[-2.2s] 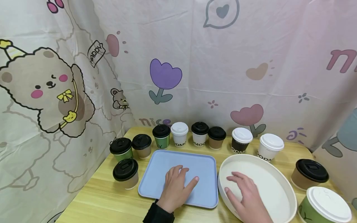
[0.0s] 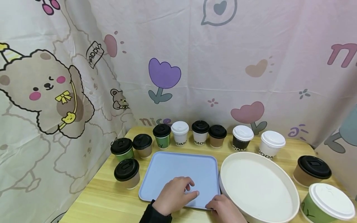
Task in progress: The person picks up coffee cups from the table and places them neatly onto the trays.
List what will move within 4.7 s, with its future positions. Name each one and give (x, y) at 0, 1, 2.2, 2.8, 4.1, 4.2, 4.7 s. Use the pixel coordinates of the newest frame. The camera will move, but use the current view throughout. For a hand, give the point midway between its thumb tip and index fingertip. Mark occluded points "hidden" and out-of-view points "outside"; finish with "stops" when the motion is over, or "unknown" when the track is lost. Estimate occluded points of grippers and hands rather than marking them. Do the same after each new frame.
gray-brown coffee cup with black lid: (128, 174) (130, 171) (129, 167) (161, 169) (159, 153) stops
left hand: (194, 193) (131, 167) (127, 163) (161, 167) (159, 151) stops

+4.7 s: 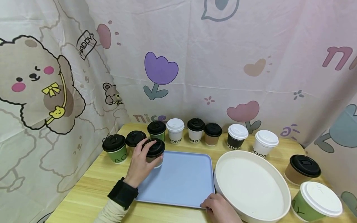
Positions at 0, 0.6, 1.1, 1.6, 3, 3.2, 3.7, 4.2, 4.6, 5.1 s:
left hand: (154, 151) (152, 152) (151, 152) (150, 152) stops

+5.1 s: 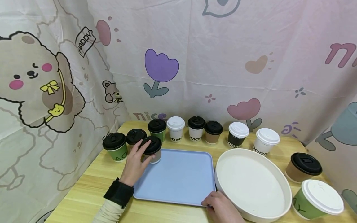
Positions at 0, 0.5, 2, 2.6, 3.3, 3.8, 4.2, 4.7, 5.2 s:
left hand: (147, 150) (147, 151) (147, 154) (146, 153) (145, 153) (147, 153) (141, 151) (130, 147) (113, 139)

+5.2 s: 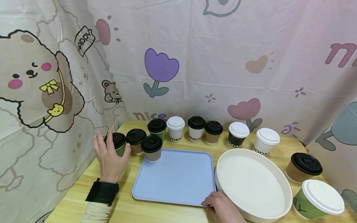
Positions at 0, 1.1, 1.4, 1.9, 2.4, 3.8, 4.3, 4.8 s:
green coffee cup with black lid: (116, 146) (116, 146) (116, 147) (117, 147) (118, 149) (118, 149) (122, 152) (128, 156)
left hand: (113, 139) (117, 143) (117, 145) (118, 146) (117, 147) (111, 144) (113, 148) (118, 150)

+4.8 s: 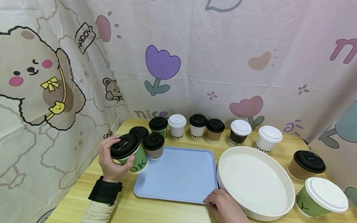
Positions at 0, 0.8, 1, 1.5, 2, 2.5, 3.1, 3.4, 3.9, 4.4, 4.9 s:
green coffee cup with black lid: (130, 154) (140, 158) (141, 157) (145, 160) (146, 161) (147, 162) stops
left hand: (119, 148) (132, 154) (133, 154) (138, 157) (140, 159) (142, 161) stops

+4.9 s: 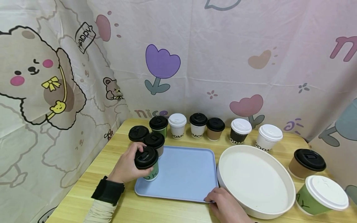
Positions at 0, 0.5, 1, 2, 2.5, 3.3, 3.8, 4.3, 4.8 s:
left hand: (143, 162) (143, 162) (144, 160) (146, 160) (141, 154) (131, 138) (127, 124) (135, 131) (137, 135)

